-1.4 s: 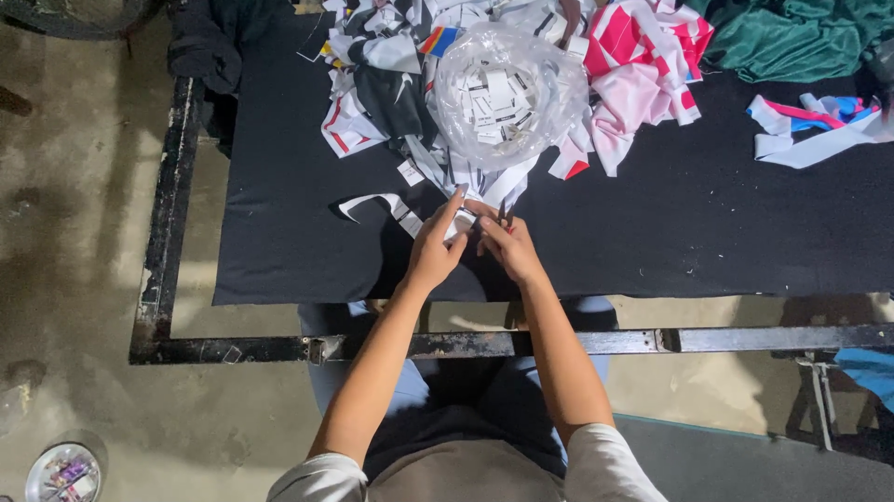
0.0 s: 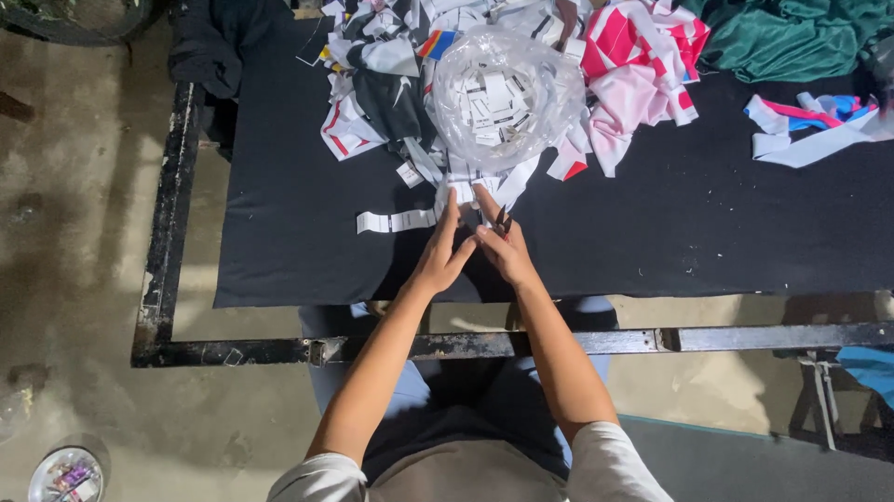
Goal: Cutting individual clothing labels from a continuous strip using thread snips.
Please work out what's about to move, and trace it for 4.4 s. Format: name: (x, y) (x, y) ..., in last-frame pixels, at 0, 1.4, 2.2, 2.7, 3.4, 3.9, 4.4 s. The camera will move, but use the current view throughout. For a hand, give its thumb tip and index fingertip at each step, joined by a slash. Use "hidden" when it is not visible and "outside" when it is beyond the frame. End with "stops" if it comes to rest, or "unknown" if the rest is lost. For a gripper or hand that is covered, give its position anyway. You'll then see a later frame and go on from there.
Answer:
white printed label strip: (425, 218) (486, 203) (458, 191) (473, 192) (510, 213) (509, 210) (481, 222)
black thread snips: (501, 222) (545, 212) (524, 219) (621, 221) (490, 236) (489, 226) (507, 216)
left hand: (474, 237)/(454, 189) (453, 219)/(449, 206) (452, 229)/(419, 185) (374, 209)/(338, 182) (474, 246)/(462, 198) (466, 228)/(452, 187) (446, 214)/(426, 187)
right hand: (475, 230)/(476, 187) (515, 197)/(516, 205) (492, 219)/(500, 179) (597, 194)/(622, 180) (473, 240)/(474, 197) (460, 231)/(463, 235) (481, 219)/(486, 221)

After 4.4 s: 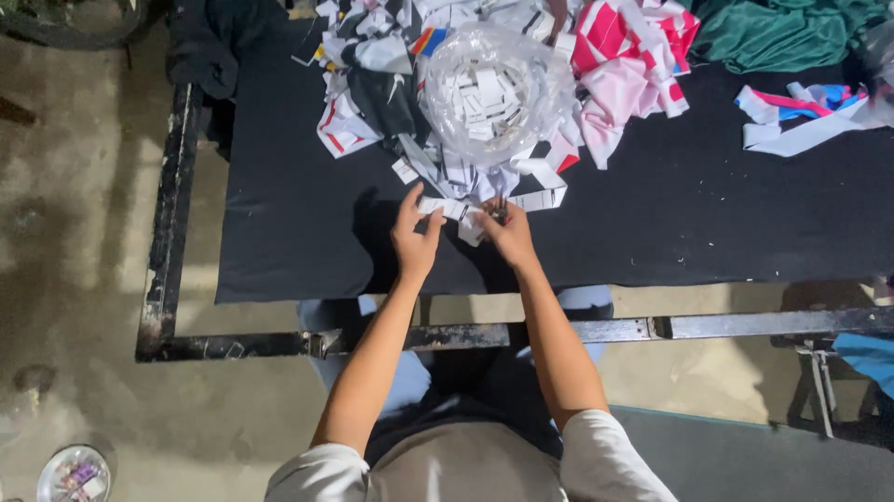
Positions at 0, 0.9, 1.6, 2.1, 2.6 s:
left hand: (440, 209)/(420, 183) (427, 204)/(437, 200) (459, 225)/(460, 219) (467, 243)/(456, 229) (467, 238)/(462, 228)
right hand: (475, 214)/(480, 216) (482, 202)/(492, 191) (476, 210)/(484, 198) (471, 219)/(478, 205) (469, 216)/(472, 213)

